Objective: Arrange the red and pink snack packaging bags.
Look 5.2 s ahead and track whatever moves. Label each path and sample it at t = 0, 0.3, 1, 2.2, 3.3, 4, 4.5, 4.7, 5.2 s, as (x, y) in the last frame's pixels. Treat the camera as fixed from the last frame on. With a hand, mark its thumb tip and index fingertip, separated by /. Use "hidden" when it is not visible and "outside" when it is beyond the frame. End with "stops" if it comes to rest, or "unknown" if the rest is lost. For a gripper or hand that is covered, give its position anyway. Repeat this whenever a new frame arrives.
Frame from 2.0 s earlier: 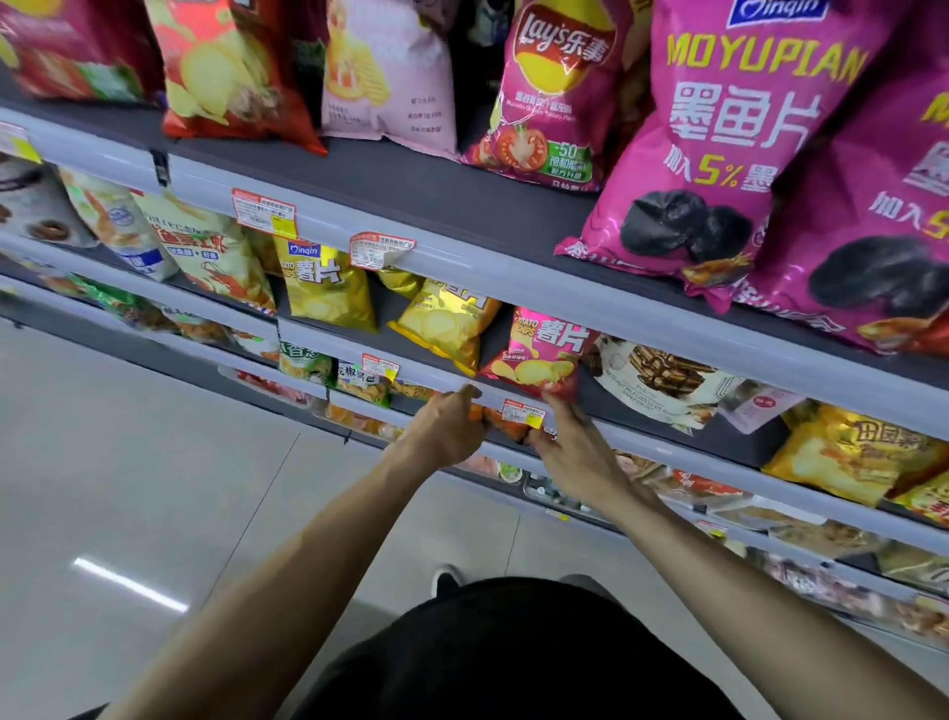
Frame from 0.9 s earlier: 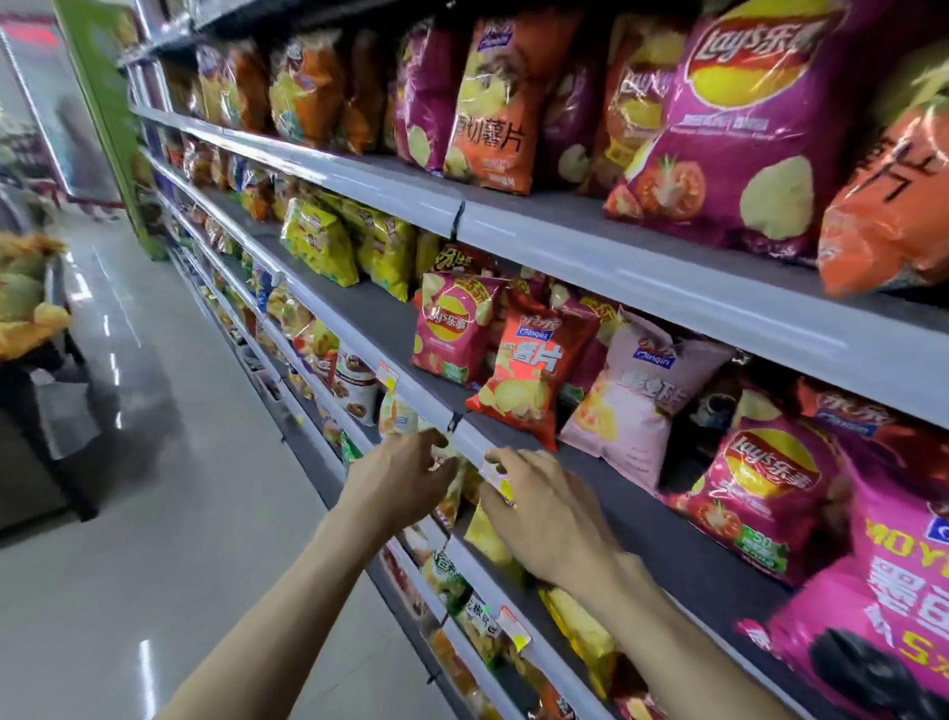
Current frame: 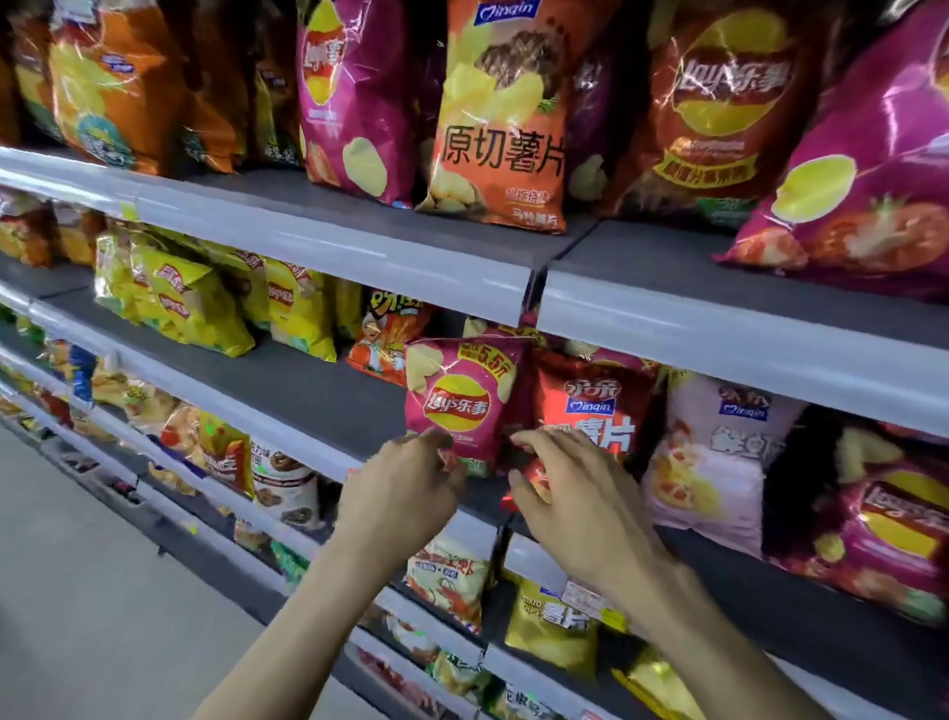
red Qinqin potato chips bag: (590, 419) (590, 419) (597, 446) (457, 442) (520, 483) (860, 527) (913, 515) (904, 514) outside
magenta Lay's chips bag: (887, 527) (887, 527) (894, 513) (669, 487) (595, 444) stops
left hand: (460, 459)/(452, 437) (571, 473)/(507, 412) (628, 485)/(582, 424) (494, 510)/(454, 442) (540, 536)/(503, 451) (906, 555)/(809, 471) (938, 531)/(874, 470) (948, 533)/(859, 493) outside/(940, 559)
right hand: (515, 466)/(515, 434) (629, 506)/(634, 476) (817, 519)/outside (640, 513)/(727, 454) (612, 491)/(632, 466) (924, 632)/outside outside outside outside

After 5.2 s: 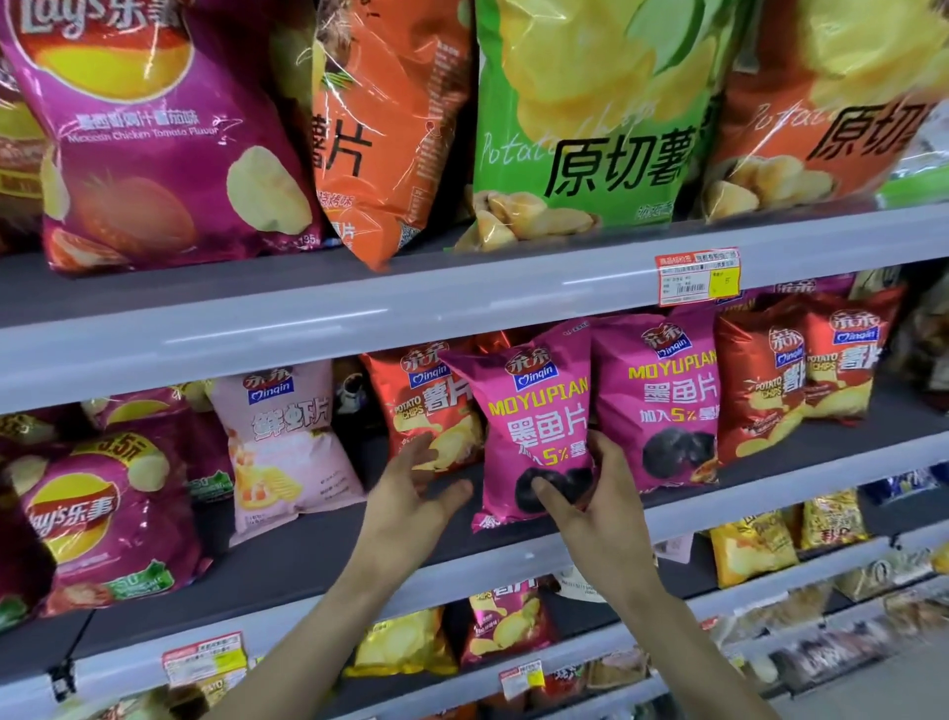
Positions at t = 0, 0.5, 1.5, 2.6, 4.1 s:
pink Moyupian snack bag: (660, 398) (660, 398) (660, 398) (673, 403) (794, 393)
red Qinqin potato chips bag: (761, 380) (761, 380) (761, 380) (773, 372) (664, 397)
left hand: (475, 483)/(438, 433) (532, 511)/(533, 479) (687, 466)/(613, 402) (727, 433)/(650, 384) (854, 422)/(764, 369)
right hand: (535, 481)/(580, 432) (603, 468)/(612, 425) (774, 439)/(795, 405) (773, 430)/(765, 380) (859, 370)/(841, 367)

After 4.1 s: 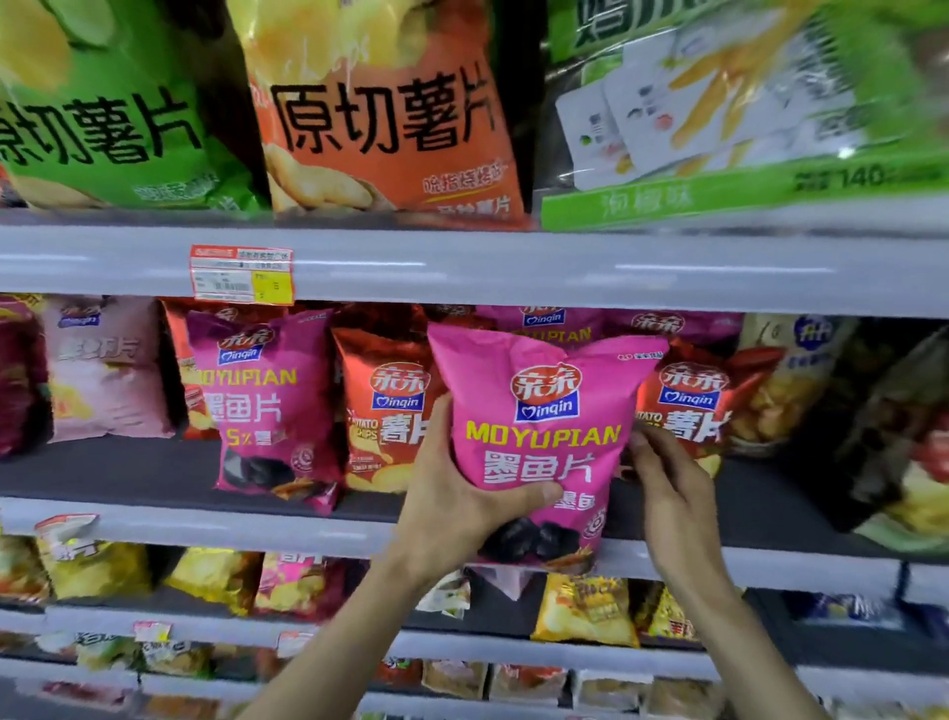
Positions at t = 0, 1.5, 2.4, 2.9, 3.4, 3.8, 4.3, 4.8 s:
pink Moyupian snack bag: (264, 405) (264, 405) (264, 405) (265, 401) (174, 416) (66, 435) (44, 444) (79, 427)
pink Moyupian snack bag: (541, 445) (549, 408) (572, 407) stops
red Qinqin potato chips bag: (694, 408) (715, 425) (556, 452) (471, 444) (414, 450) (284, 429) (272, 405) (279, 404)
left hand: (545, 495)/(483, 407) (542, 473)/(500, 413) (350, 466)/(344, 426) (320, 417)/(220, 385) (222, 412)/(109, 396) (111, 433)/(10, 430) (88, 450)/outside (121, 429)/(33, 406)
right hand: (633, 439)/(616, 430) (677, 460)/(724, 418) (538, 514)/(573, 439) (453, 497)/(496, 422) (389, 507)/(445, 429) (241, 477)/(323, 412) (223, 447)/(307, 394) (206, 490)/(192, 471)

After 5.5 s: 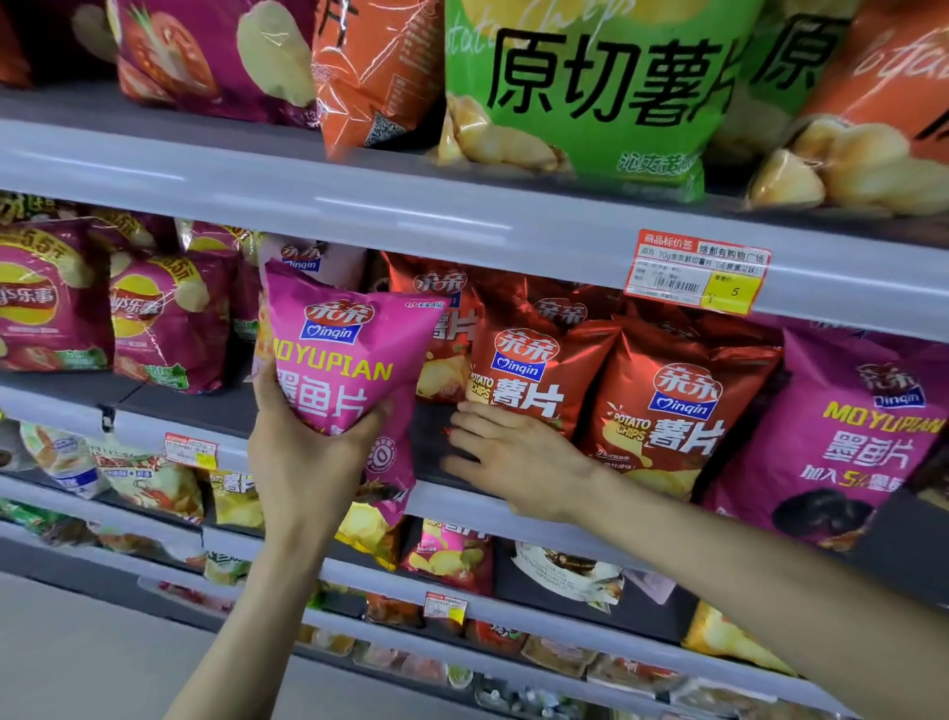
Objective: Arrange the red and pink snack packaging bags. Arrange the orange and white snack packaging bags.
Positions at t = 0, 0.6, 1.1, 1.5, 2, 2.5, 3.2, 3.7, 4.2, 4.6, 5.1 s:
pink Moyupian snack bag: (344, 393) (505, 444) outside outside outside outside outside stops
red Qinqin potato chips bag: (531, 379) (585, 406) (585, 406) (585, 406) (585, 406) (585, 406) hidden hidden hidden hidden hidden
left hand: (390, 403)/(302, 356) (543, 472)/(447, 410) outside/(916, 511) outside outside outside/(923, 481) outside outside outside outside outside
right hand: (501, 471)/(460, 457) (540, 574)/(548, 435) (928, 696)/(909, 558) outside outside outside outside outside outside outside outside

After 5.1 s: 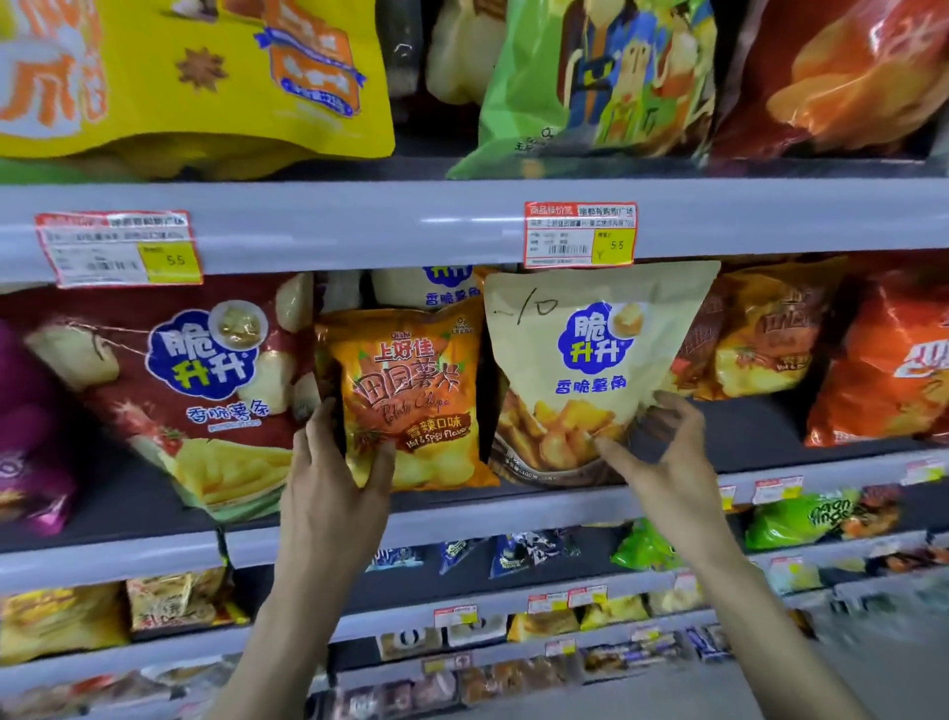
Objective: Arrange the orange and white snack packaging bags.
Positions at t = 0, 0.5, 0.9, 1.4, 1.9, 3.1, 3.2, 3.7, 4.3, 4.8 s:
orange Oishi chips bag: (409, 401) (437, 403) (450, 414) (284, 480) (307, 520) (583, 407) stops
cream potato wedges bag: (586, 371) (591, 373) (583, 375) (532, 373) (409, 363) (385, 382) stops
left hand: (392, 447)/(338, 407) (429, 409)/(401, 398) (455, 426)/(431, 425) (280, 532)/(263, 532) (289, 577)/(275, 568) (568, 445)/(526, 420) (568, 442)/(525, 420) (547, 506)/(523, 461) (689, 550)/(659, 502) (884, 549)/(824, 506)
right hand: (597, 441)/(650, 395) (624, 439)/(631, 403) (596, 456)/(602, 408) (544, 453)/(558, 408) (423, 451)/(435, 411) (604, 456)/(617, 412) (608, 459)/(617, 420) (614, 474)/(619, 436) (745, 521)/(723, 476) (924, 525)/(895, 491)

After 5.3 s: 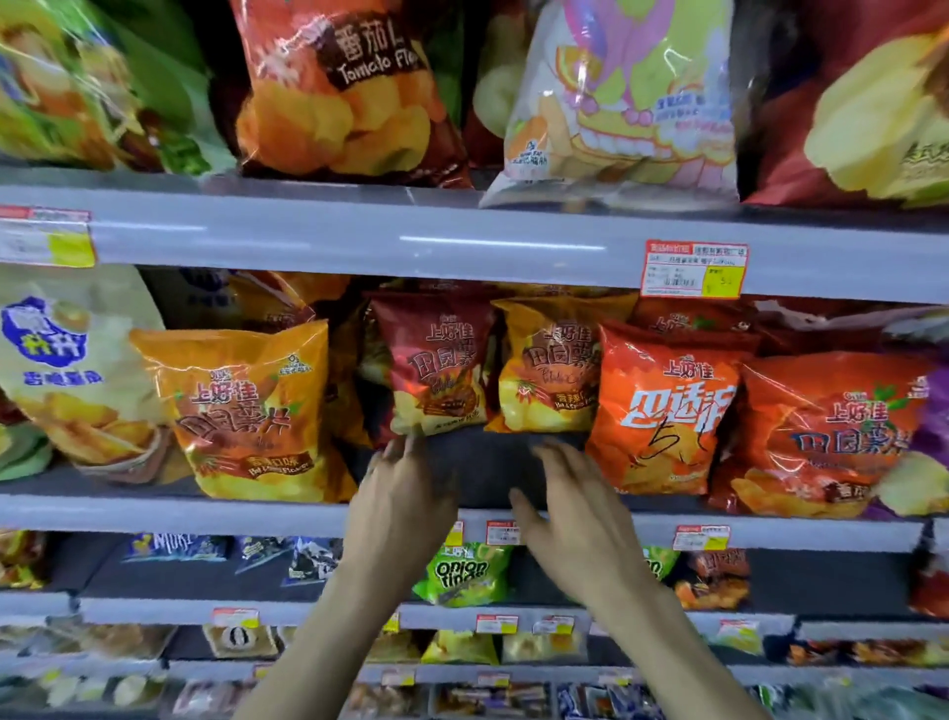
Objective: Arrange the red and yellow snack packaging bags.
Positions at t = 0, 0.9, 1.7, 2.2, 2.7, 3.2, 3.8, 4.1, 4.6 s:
dark red Oishi chips bag: (434, 364) (441, 365) (404, 425) (356, 454) (390, 448) (512, 385) (539, 383) (536, 381) (558, 363)
yellow Oishi chips bag: (555, 364) (548, 362) (515, 358) (446, 363) (379, 356) (379, 356) (379, 356) (388, 350) (399, 353)
left hand: (441, 480)/(423, 432) (480, 394)/(407, 357) (414, 477)/(370, 427) (357, 517)/(321, 478) (381, 497)/(351, 450) (510, 404)/(473, 366) (513, 401)/(499, 381) (443, 408)/(437, 360) (446, 405)/(442, 345)
right hand: (514, 487)/(534, 441) (515, 421)/(590, 387) (508, 410)/(565, 375) (453, 413)/(499, 371) (481, 418)/(476, 405) (532, 425)/(541, 398) (516, 452)/(571, 409) (494, 442)/(506, 414) (489, 410)/(518, 363)

